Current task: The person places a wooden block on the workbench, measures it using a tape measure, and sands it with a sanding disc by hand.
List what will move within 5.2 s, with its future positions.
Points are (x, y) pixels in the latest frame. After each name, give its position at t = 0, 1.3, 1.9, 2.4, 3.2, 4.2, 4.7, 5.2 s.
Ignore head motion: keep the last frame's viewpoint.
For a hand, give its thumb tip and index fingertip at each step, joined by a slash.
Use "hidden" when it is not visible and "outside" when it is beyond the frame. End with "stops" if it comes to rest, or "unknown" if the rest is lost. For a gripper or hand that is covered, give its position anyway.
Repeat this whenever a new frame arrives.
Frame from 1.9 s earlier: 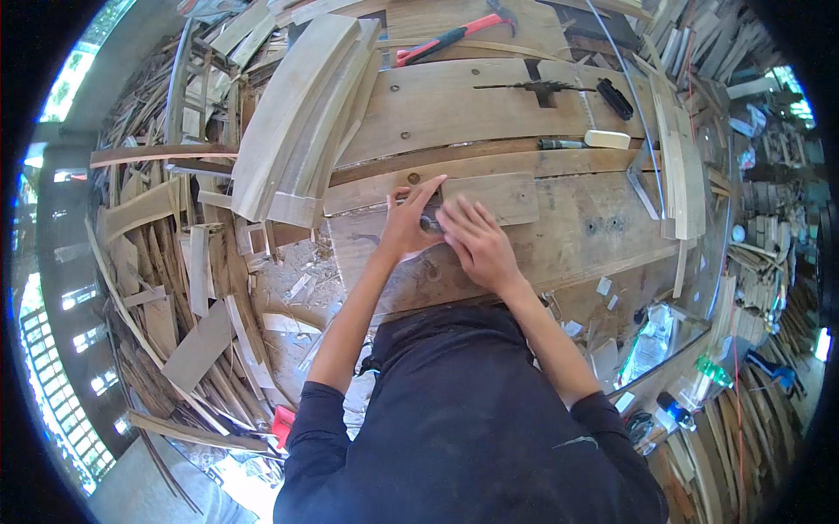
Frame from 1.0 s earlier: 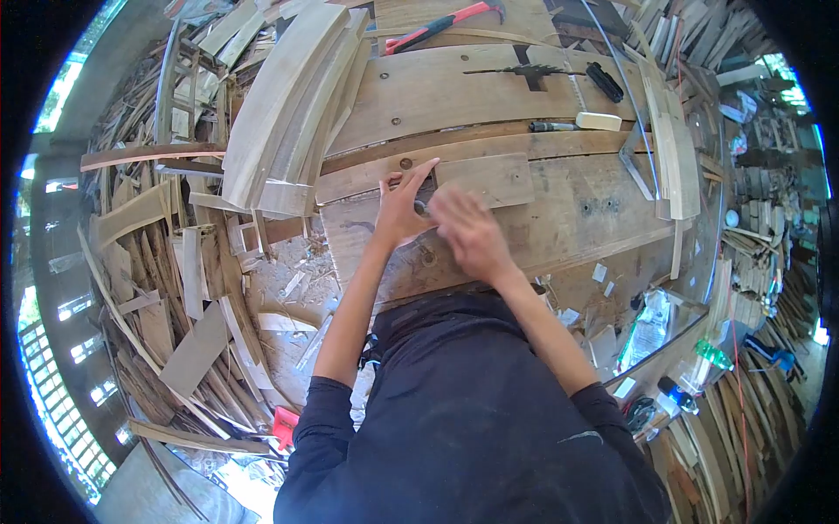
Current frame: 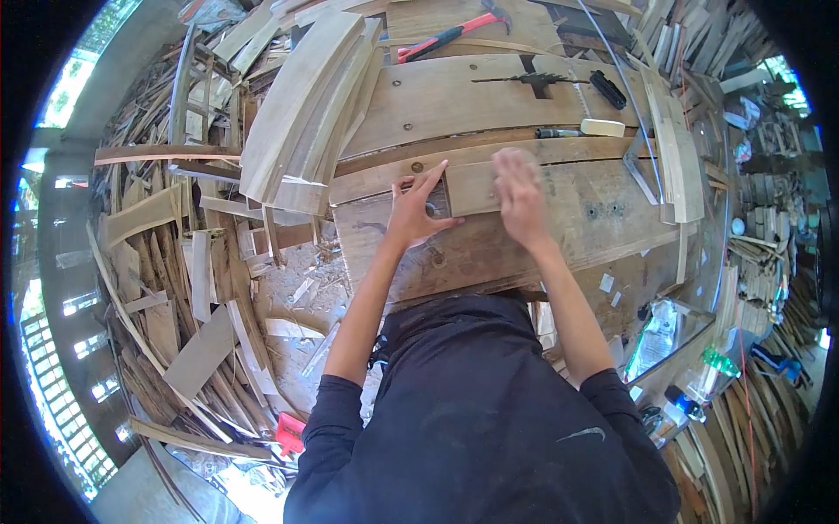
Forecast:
round sanding disc: (515, 170) (495, 171) (530, 181) (514, 196) (468, 186) (525, 177) (518, 195) (462, 197)
right hand: (499, 181)/(496, 154) (479, 186)/(477, 161) (509, 190)/(513, 165) (494, 211)/(494, 185) (452, 204)/(451, 176) (504, 181)/(508, 160) (495, 206)/(496, 181) (451, 212)/(448, 186)

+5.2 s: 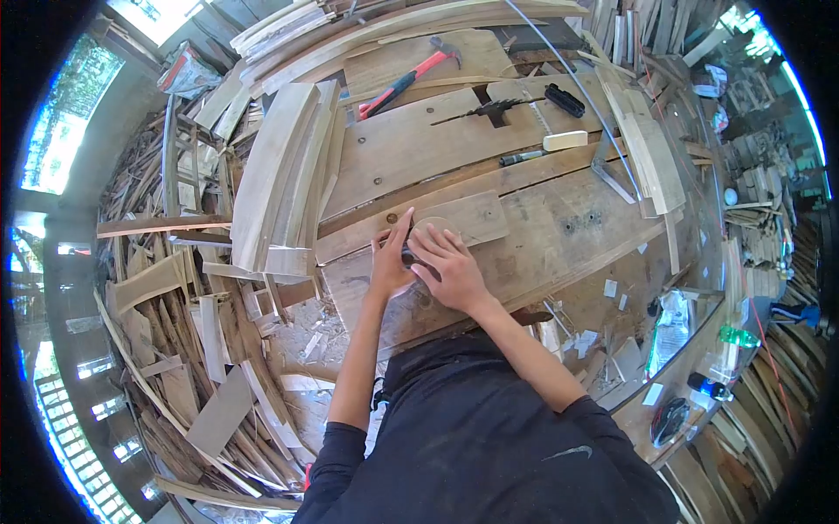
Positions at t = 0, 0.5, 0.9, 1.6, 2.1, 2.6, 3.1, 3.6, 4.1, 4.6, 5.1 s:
wooden block: (460, 223) (462, 224) (462, 220) (439, 224) (430, 225) (433, 226) (438, 224) (435, 225) (434, 225) (432, 222) (439, 225)
round sanding disc: (434, 240) (450, 226) (445, 245) (422, 245) (454, 223) (460, 222) (404, 211) (401, 227) (411, 229) (448, 230) (417, 200)
left hand: (432, 264)/(410, 208) (434, 263)/(411, 208) (434, 263)/(412, 208) (410, 273)/(401, 223) (469, 250)/(456, 210) (478, 254)/(469, 213) (437, 236)/(419, 199) (434, 262)/(418, 223) (433, 262)/(429, 226) (462, 266)/(461, 229) (441, 225)/(437, 198)
right hand: (425, 256)/(419, 232) (448, 239)/(437, 219) (435, 268)/(422, 248) (459, 256)/(483, 197) (452, 248)/(475, 194) (458, 245)/(477, 195) (453, 247)/(480, 193) (447, 255)/(477, 205) (449, 252)/(477, 199) (455, 247)/(477, 202) (448, 253)/(479, 197)

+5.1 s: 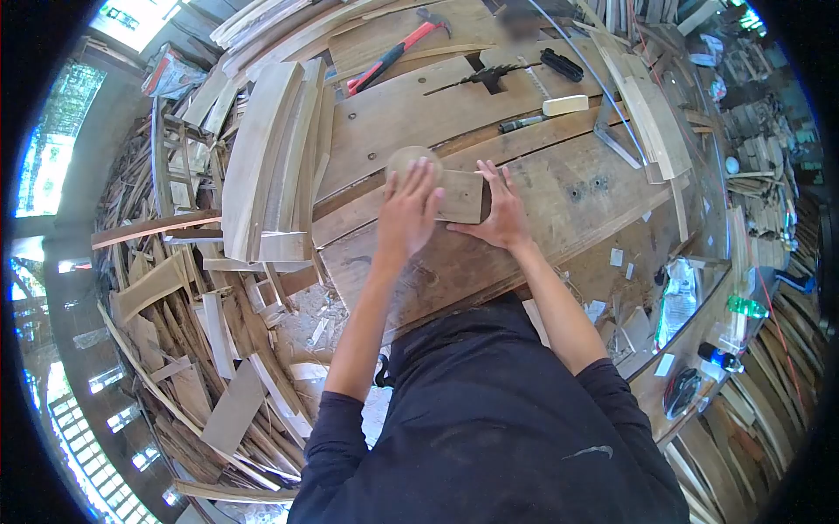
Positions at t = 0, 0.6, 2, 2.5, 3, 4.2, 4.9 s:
round sanding disc: (414, 172) (398, 172) (393, 194) (402, 170) (449, 186) (448, 188) (391, 188)
left hand: (442, 196)/(435, 168) (428, 186)/(416, 163) (428, 219)/(407, 185) (450, 198)/(425, 160) (480, 221)/(460, 180) (484, 224)/(464, 183) (428, 217)/(407, 181)

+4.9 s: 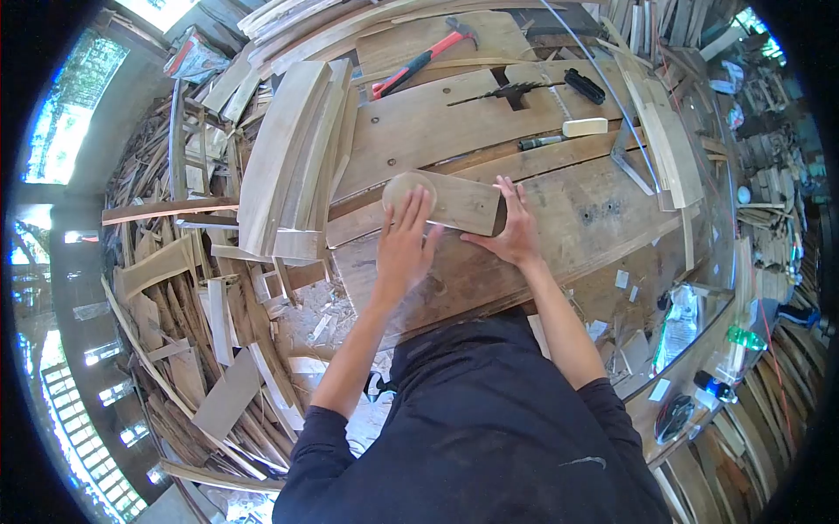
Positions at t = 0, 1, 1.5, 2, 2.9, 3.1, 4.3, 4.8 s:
round sanding disc: (409, 196) (421, 189) (454, 216) (383, 205) (431, 213) (440, 209) (410, 183) (508, 202)
left hand: (442, 228)/(425, 191) (463, 221)/(446, 182) (480, 259)/(486, 221) (402, 227)/(412, 208) (436, 252)/(452, 234) (454, 256)/(467, 232) (451, 234)/(441, 190) (532, 260)/(537, 217)
right hand: (465, 234)/(499, 179) (468, 232)/(501, 181) (469, 234)/(500, 180) (470, 232)/(496, 178) (473, 242)/(490, 207) (474, 241)/(497, 201) (486, 222)/(507, 195) (498, 224)/(504, 206)

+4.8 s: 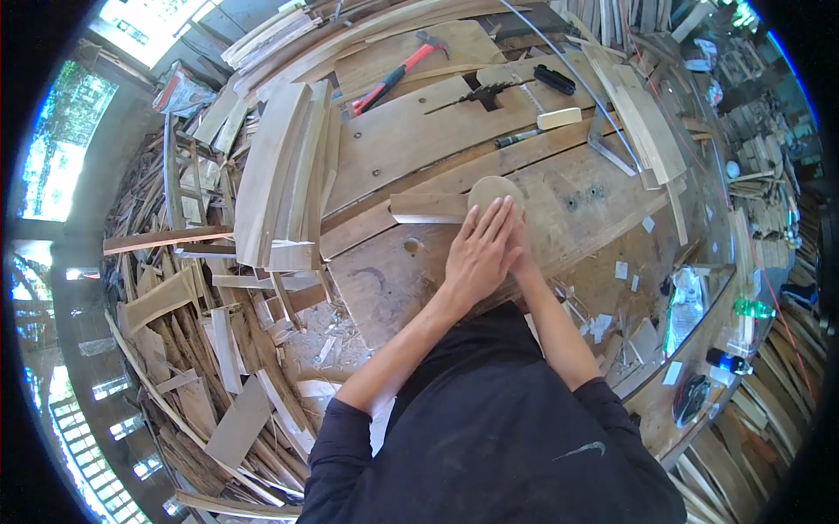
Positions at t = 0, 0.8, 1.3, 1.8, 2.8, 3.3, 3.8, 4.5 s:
round sanding disc: (496, 203) (398, 193) (411, 195) (412, 194) (414, 192) (458, 202) stops
left hand: (519, 248)/(518, 205) (443, 228)/(423, 188) (445, 232)/(428, 191) unknown
right hand: (485, 221)/(489, 203) (471, 226)/(489, 200) (470, 226)/(488, 201) (480, 229)/(484, 208) (469, 227)/(488, 203) (468, 233)/(488, 195) (724, 390)/(733, 393) (763, 240)/(767, 229)

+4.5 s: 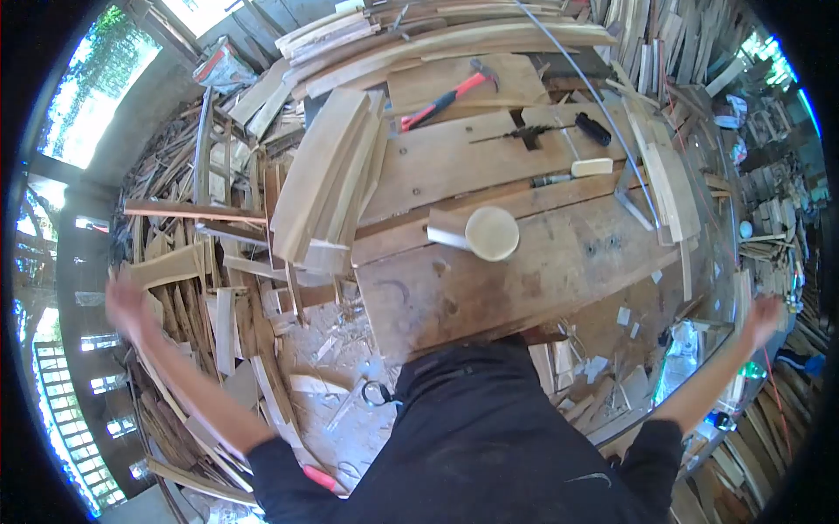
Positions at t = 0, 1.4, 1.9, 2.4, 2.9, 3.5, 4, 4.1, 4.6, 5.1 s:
wooden block: (465, 232) (480, 240) (487, 237) (488, 237) (492, 236) (496, 233) (495, 235) stops
round sanding disc: (492, 233) (490, 238) (507, 227) (522, 226) (533, 219) (468, 236) (460, 245) (508, 223) (528, 213) (528, 214)
left hand: (118, 287)/(118, 270) (461, 259)/(458, 234) (472, 256)/(465, 232) (474, 255)/(463, 232) (474, 255)/(464, 233) (472, 256)/(462, 234) (468, 257)/(463, 233) (466, 254)/(463, 230) (466, 256)/(462, 227) (468, 253)/(463, 234)
right hand: (762, 305)/(767, 294) (486, 261)/(478, 238) (496, 246)/(490, 224) (504, 249)/(499, 227) (517, 239)/(514, 216) (475, 255)/(468, 232) (466, 265)/(457, 242) (493, 247)/(487, 223) (506, 238)/(501, 216) (510, 237)/(510, 213)

